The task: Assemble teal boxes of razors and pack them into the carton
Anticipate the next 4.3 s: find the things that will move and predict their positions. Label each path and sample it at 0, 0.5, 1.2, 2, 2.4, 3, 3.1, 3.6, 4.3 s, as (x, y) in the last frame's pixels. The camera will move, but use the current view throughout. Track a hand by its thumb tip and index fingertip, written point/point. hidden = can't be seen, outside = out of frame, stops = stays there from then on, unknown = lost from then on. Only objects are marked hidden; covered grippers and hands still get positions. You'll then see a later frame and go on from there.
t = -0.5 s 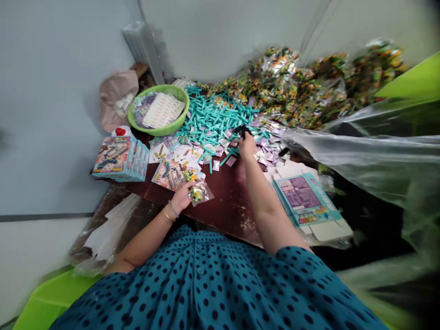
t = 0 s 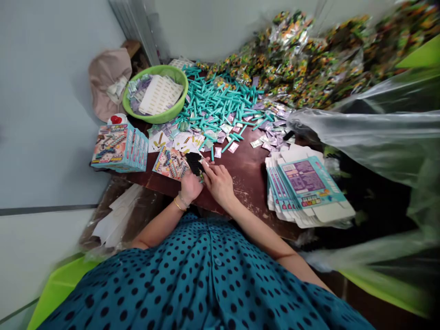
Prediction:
teal printed box: (170, 163) (170, 163) (175, 160) (189, 164) (221, 170) (225, 177) (224, 178) (225, 178) (229, 166)
clear bag of colorful pieces: (200, 176) (197, 176) (235, 179) hidden hidden hidden hidden hidden hidden
black plastic grid piece: (195, 162) (184, 166) (223, 172) (202, 160) hidden hidden hidden hidden hidden
right hand: (204, 174)/(200, 162) (197, 182)/(196, 168) (240, 178)/(239, 171) (201, 173)/(197, 165) (242, 161)/(236, 152) (234, 172)/(223, 161) (233, 174)/(222, 163) (234, 181)/(223, 168) (259, 184)/(273, 166)

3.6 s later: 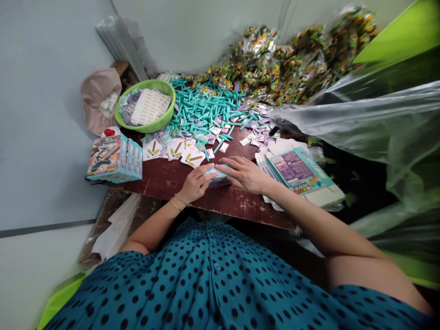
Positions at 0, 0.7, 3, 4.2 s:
teal printed box: (217, 176) (220, 165) hidden (99, 155)
teal printed box: (300, 170) (300, 170) (316, 168) (204, 212)
left hand: (212, 182)/(217, 175) (202, 182)/(197, 174) (297, 185)/(294, 163) (191, 176)/(198, 173)
right hand: (225, 177)/(214, 166) (249, 177)/(259, 158) (342, 170)/(345, 170) (225, 183)/(217, 186)

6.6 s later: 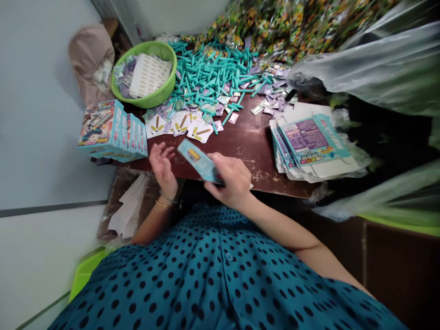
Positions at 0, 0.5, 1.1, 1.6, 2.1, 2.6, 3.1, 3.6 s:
teal printed box: (201, 162) (183, 161) (184, 170) (175, 156) (162, 161) (171, 159) (167, 152) (179, 144)
left hand: (164, 162)/(158, 148) (217, 178)/(209, 158) (196, 189)/(199, 180) (156, 158)/(162, 163) (137, 164)/(149, 163) (146, 161)/(158, 160) (151, 152)/(160, 152) (206, 159)/(204, 151)
right hand: (201, 181)/(199, 159) (215, 138)/(218, 128) (237, 188)/(229, 181) (179, 177)/(169, 172) (201, 141)/(201, 142) (205, 131)/(209, 136) (166, 165)/(160, 161) (236, 104)/(230, 100)

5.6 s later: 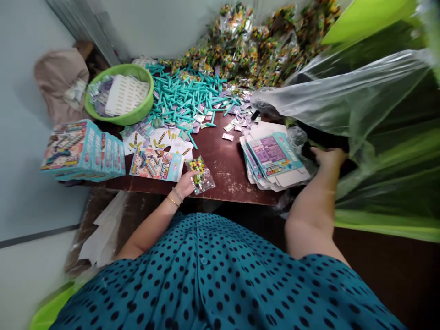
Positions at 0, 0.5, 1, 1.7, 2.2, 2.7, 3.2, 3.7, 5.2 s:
teal printed box: (157, 165) (157, 165) (157, 165) (152, 162) (158, 168) (203, 163) (202, 164) (192, 167) (59, 143)
clear bag of colorful pieces: (200, 175) (201, 175) (197, 164) (181, 174) (168, 173) hidden hidden hidden hidden
black plastic grid piece: hidden (303, 140) (198, 172) (174, 166) hidden hidden hidden hidden hidden
left hand: (199, 172)/(204, 168) (201, 168)/(203, 169) (201, 169)/(200, 166) (163, 171)/(163, 161) (158, 173)/(162, 165) (178, 153)/(184, 146) (188, 158)/(189, 154) (186, 158)/(191, 155) (117, 152)/(102, 138)
right hand: (313, 147)/(322, 145) (289, 152)/(307, 140) (199, 179)/(199, 172) (174, 171)/(176, 169) (175, 175)/(171, 164) (218, 151)/(213, 147) (216, 150)/(206, 143) (198, 170)/(192, 156) (252, 158)/(260, 152)

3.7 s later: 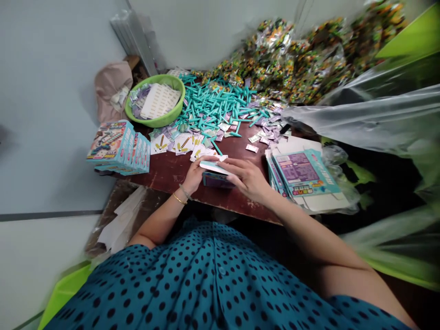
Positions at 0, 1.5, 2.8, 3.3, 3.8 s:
teal printed box: (217, 173) (107, 137) hidden hidden (104, 137)
teal printed box: (302, 172) (303, 169) hidden hidden (207, 202)
left hand: (211, 163)/(216, 161) (149, 149)/(139, 136) unknown
right hand: (222, 177)/(217, 162) (280, 172)/(290, 167) unknown

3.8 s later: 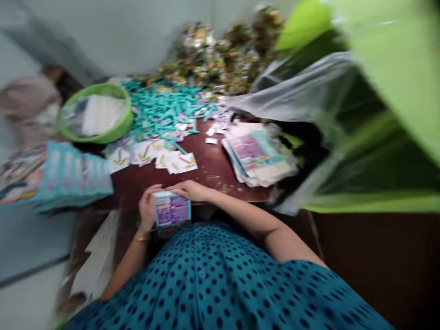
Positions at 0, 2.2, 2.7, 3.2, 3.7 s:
teal printed box: (173, 210) hidden (164, 200) (130, 196) (133, 189)
small purple sachet: (211, 141) (205, 179) (187, 207) hidden hidden
right hand: (171, 192)/(164, 190) (203, 196)/(205, 181) (191, 207)/(183, 205) (185, 176)/(180, 173) (180, 167)/(179, 161)

